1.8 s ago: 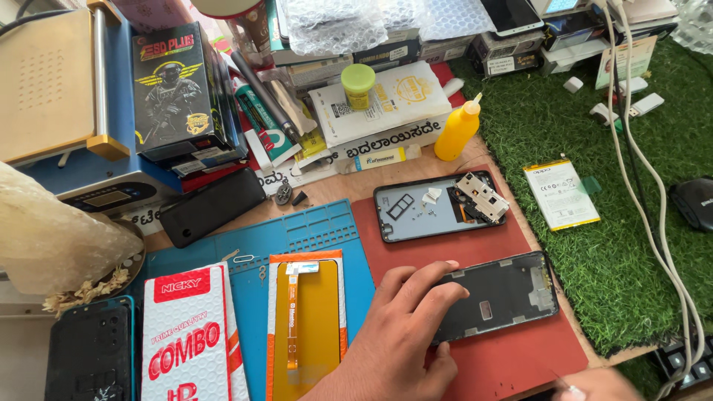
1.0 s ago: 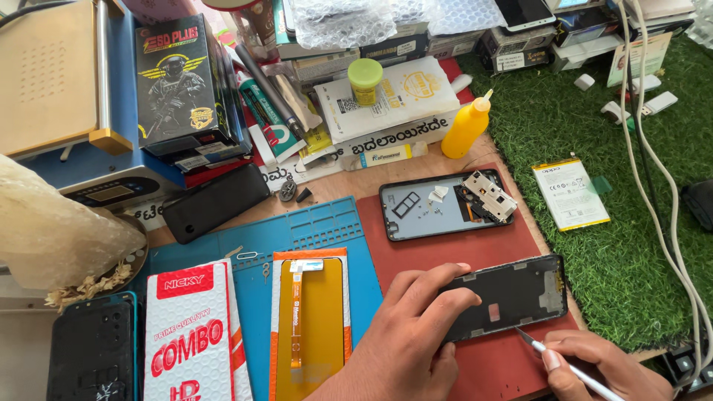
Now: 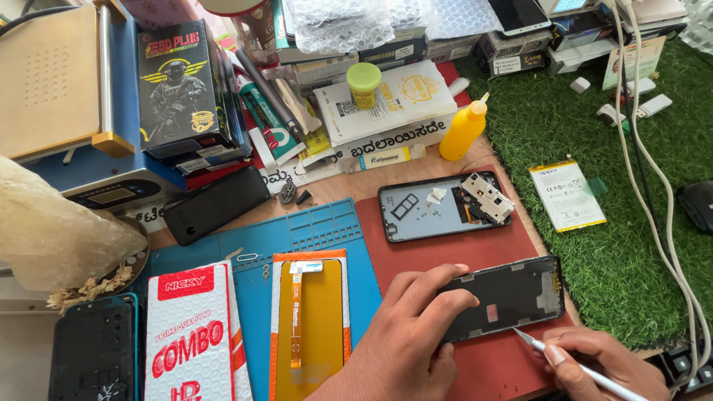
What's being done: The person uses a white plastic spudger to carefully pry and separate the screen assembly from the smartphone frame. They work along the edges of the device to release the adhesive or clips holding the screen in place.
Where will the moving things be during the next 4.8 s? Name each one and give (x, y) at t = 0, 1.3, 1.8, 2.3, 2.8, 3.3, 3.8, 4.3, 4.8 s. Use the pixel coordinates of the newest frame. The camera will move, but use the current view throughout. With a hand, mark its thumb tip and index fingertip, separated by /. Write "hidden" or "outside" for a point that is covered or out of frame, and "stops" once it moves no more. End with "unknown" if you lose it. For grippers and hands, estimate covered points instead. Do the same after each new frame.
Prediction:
white-handled pry tool with a metal blade: (579, 366) (547, 369) (587, 358) (635, 344) stops
right hand: (561, 356)/(556, 345) (557, 383)/(552, 363) (566, 380)/(560, 365) (587, 335)/(578, 324) (582, 342)/(573, 329) (582, 343)/(575, 330) (581, 344)/(575, 329) (588, 342)/(581, 329) (583, 343)/(573, 330)

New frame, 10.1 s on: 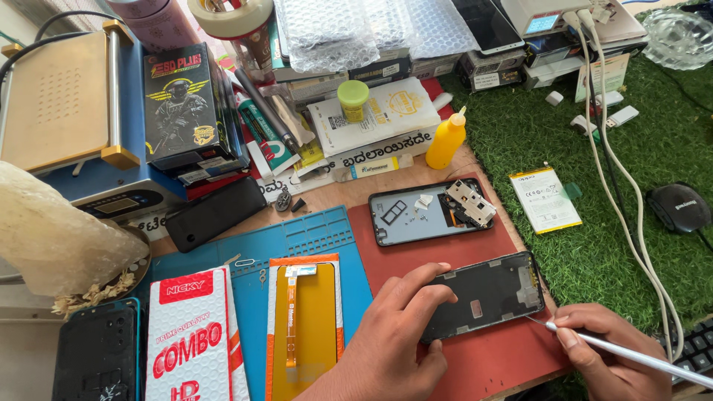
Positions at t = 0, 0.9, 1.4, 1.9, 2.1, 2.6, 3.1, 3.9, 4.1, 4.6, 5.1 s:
white-handled pry tool with a metal blade: (621, 351) (618, 352) (618, 354) (619, 357) (583, 347) (565, 346) (571, 344) (559, 348) (560, 347) (569, 346) (625, 350)
right hand: (567, 334)/(562, 322) (564, 336)/(558, 323) (567, 335)/(561, 323) (573, 330)/(569, 316) (565, 333)/(554, 320) (533, 327)/(544, 329) (532, 334)/(555, 327) (531, 328)/(552, 327) (535, 325)/(551, 324) (540, 319)/(561, 326) (582, 319)/(604, 346)

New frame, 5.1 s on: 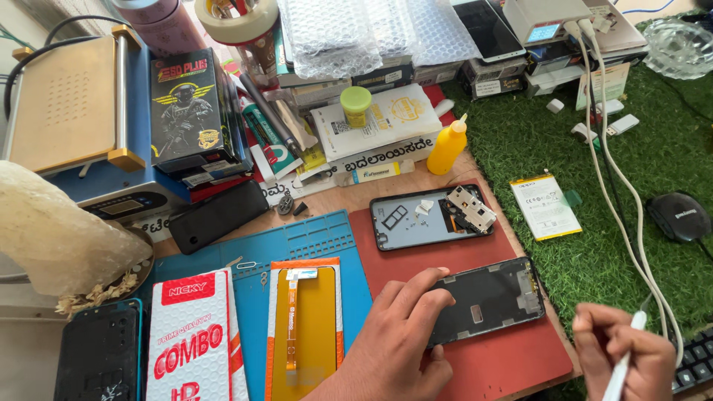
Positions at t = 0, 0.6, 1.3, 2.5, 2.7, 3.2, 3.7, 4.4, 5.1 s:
white-handled pry tool with a metal blade: (625, 356) (610, 362) (593, 369) (619, 326) (619, 327) (622, 332) stops
right hand: (582, 325)/(604, 352) (570, 389)/(584, 382) (574, 358)/(577, 338) (566, 329)/(560, 319) (567, 329)/(561, 319) (570, 325)/(568, 321) (565, 328)/(560, 319) stops

